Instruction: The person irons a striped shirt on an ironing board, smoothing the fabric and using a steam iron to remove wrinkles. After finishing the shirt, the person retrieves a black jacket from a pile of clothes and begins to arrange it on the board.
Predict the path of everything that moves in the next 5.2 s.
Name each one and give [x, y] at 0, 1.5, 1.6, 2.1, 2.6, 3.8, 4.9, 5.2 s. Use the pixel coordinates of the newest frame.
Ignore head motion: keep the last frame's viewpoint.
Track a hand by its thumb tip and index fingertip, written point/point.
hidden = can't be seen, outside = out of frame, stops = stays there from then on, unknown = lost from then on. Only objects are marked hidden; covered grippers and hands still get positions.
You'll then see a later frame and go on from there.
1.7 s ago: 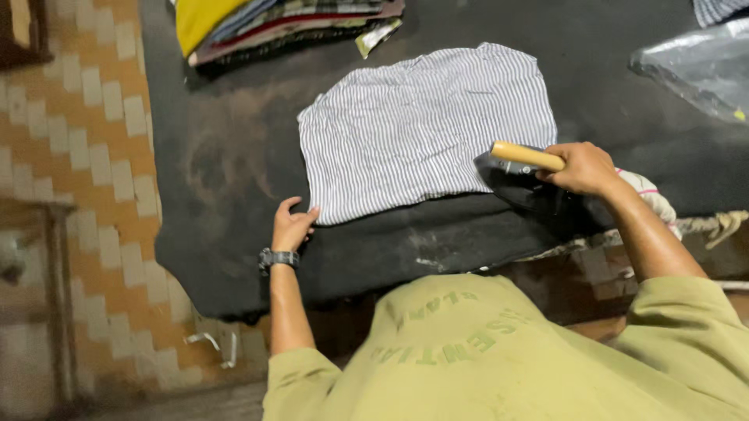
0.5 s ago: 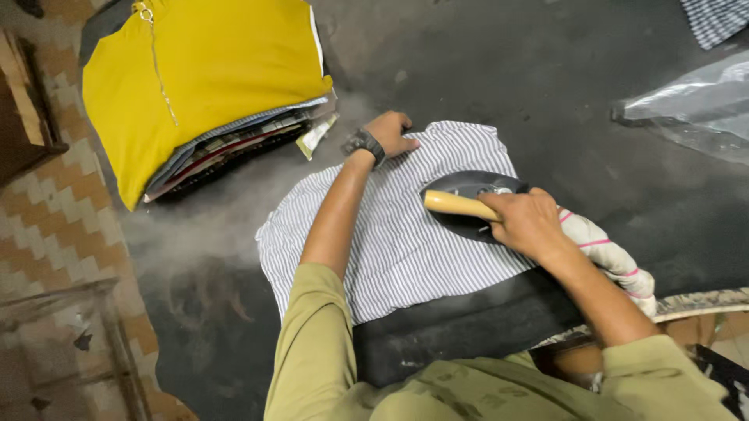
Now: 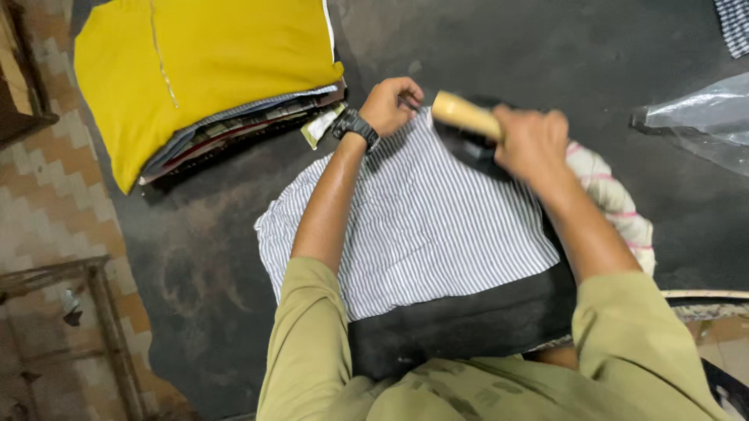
striped shirt: [410, 222] [396, 222] [390, 223] [393, 228] [381, 241] [379, 211] [396, 209] [399, 201]
steam iron with wooden handle: [480, 131] [385, 189] [371, 162] [377, 210] [360, 223] [312, 277] [240, 202] [235, 265]
left hand: [413, 114]/[417, 101] [345, 132]/[340, 121] [331, 133]/[327, 121] [274, 217]/[262, 220] [268, 205]/[265, 206] [259, 204]/[252, 204] [288, 281]/[279, 287] [306, 299]/[308, 298]
right hand: [499, 142]/[499, 129] [437, 169]/[421, 156] [421, 144]/[413, 130] [424, 184]/[417, 165] [417, 184]/[413, 168] [372, 241]/[361, 229] [314, 162]/[269, 132] [308, 212]/[262, 202]

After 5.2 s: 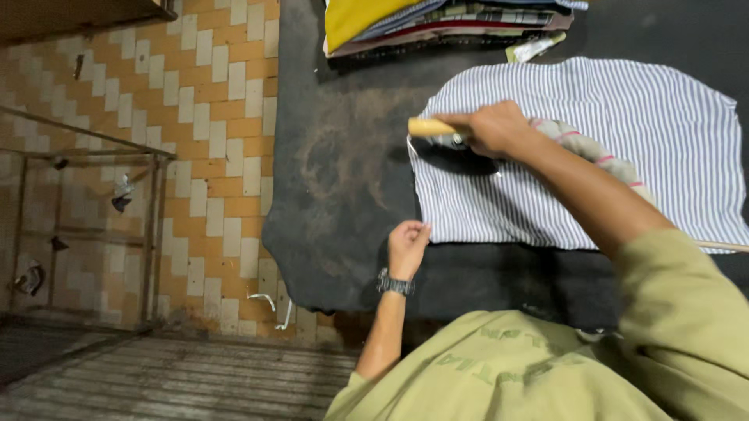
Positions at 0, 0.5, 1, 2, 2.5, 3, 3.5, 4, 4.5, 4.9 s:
striped shirt: [573, 154] [581, 162] [554, 175] [582, 162] [629, 161] [615, 86] [583, 179] [575, 179] stops
steam iron with wooden handle: [454, 138] [464, 191] [588, 155] outside outside outside outside outside outside outside
left hand: [430, 227]/[428, 229] [409, 240]/[410, 240] [406, 235]/[402, 237] [424, 219]/[415, 231] [481, 156]/[455, 147] [456, 201]/[473, 172] [450, 261]/[456, 238] [538, 225]/[533, 214] [604, 265]/[616, 238] [614, 273]/[626, 239]
right hand: [476, 139]/[438, 114] [488, 191]/[445, 165] [601, 166]/[569, 122] outside [486, 135]/[480, 136] unknown

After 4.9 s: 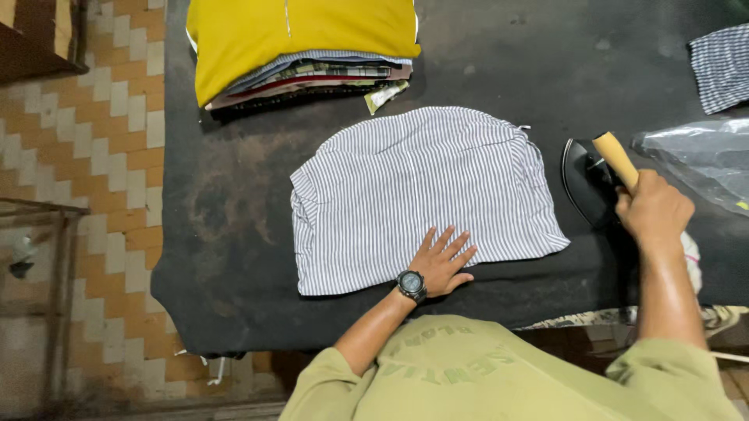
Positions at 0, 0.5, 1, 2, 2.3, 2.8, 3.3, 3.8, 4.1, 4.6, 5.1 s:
striped shirt: [421, 199] [421, 199] [421, 199] [421, 199] [421, 199] [420, 199] [416, 196] [422, 207] [423, 216] [420, 205] [427, 203]
steam iron with wooden handle: [603, 181] [492, 164] [488, 176] [397, 134] [370, 158] [328, 179] [341, 245] [364, 276] [412, 190] [443, 282] [563, 191]
left hand: [472, 278]/[477, 248] [483, 289]/[495, 257] [470, 296]/[492, 276] [329, 286]/[316, 272] [334, 286]/[324, 275] [325, 299]/[322, 293] [321, 295]/[320, 292] [307, 292]/[305, 287] [301, 292]/[290, 287] [285, 291]/[274, 288] [286, 291]/[273, 287]
right hand: [615, 185]/[641, 181] [509, 157]/[513, 144] [499, 174]/[499, 162] [408, 126]/[394, 86] [381, 157]/[369, 121] [338, 173]/[328, 155] [356, 237]/[328, 223] [373, 268]/[342, 254] [424, 191]/[403, 167] [458, 273]/[436, 253] [580, 195]/[585, 169]

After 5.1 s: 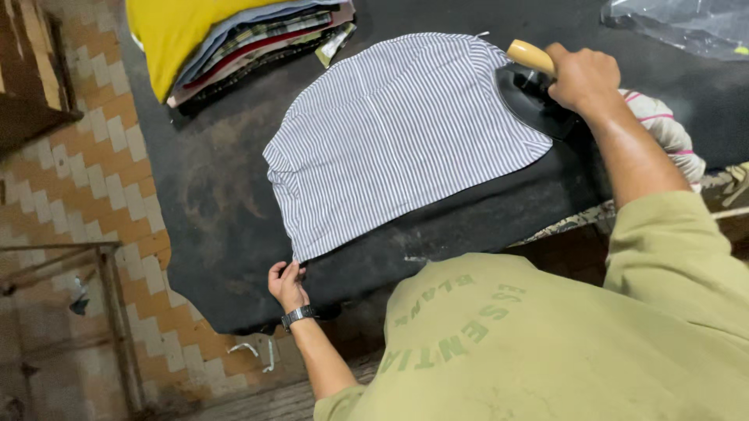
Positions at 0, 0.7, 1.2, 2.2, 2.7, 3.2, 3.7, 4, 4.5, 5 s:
striped shirt: [400, 138] [413, 121] [404, 122] [409, 131] [404, 125] outside outside outside outside outside
steam iron with wooden handle: [538, 91] [319, 177] [375, 207] [556, 33] stops
left hand: [293, 258]/[282, 257] [303, 249]/[288, 252] [301, 253]/[290, 258] [311, 220]/[295, 228] [265, 193]/[277, 186] outside/[3, 26] [157, 74]/[156, 82] [174, 89]/[162, 106] [443, 179]/[438, 159] [436, 179]/[430, 156]
right hand: [554, 88]/[553, 59] [324, 173]/[308, 165] [374, 191]/[356, 184] [519, 116]/[555, 106] [531, 92]/[527, 90] outside outside [386, 33]/[398, 21] [524, 243]/[540, 230] [534, 321]/[542, 320]

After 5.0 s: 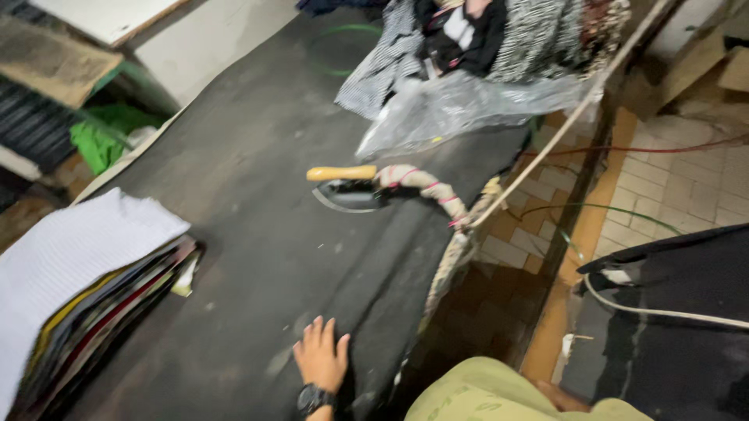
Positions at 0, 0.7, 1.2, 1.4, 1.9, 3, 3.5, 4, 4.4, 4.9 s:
left hand: [345, 336]/[328, 320] [537, 271]/[532, 254] [620, 197]/[626, 183] [722, 158]/[723, 149] [712, 137]/[701, 138] outside outside outside outside/[748, 156] outside/[734, 168]
right hand: [516, 393]/[521, 386] [568, 253]/[571, 257] [625, 219]/[619, 228] [663, 222]/[668, 236] [699, 214]/[704, 226] outside outside outside outside [701, 174]/[701, 179]

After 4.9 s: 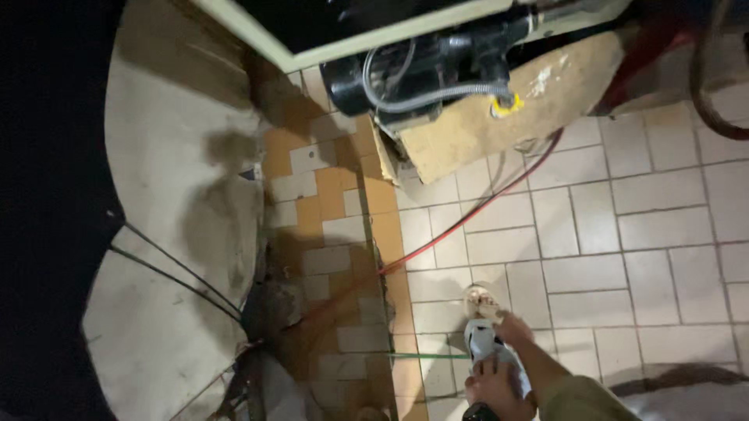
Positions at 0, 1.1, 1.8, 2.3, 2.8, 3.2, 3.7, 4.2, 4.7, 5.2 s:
left hand: [527, 386]/[506, 358] outside outside outside outside outside outside outside outside outside
right hand: [484, 318]/[495, 300] outside outside [4, 399]/outside outside outside outside outside outside outside

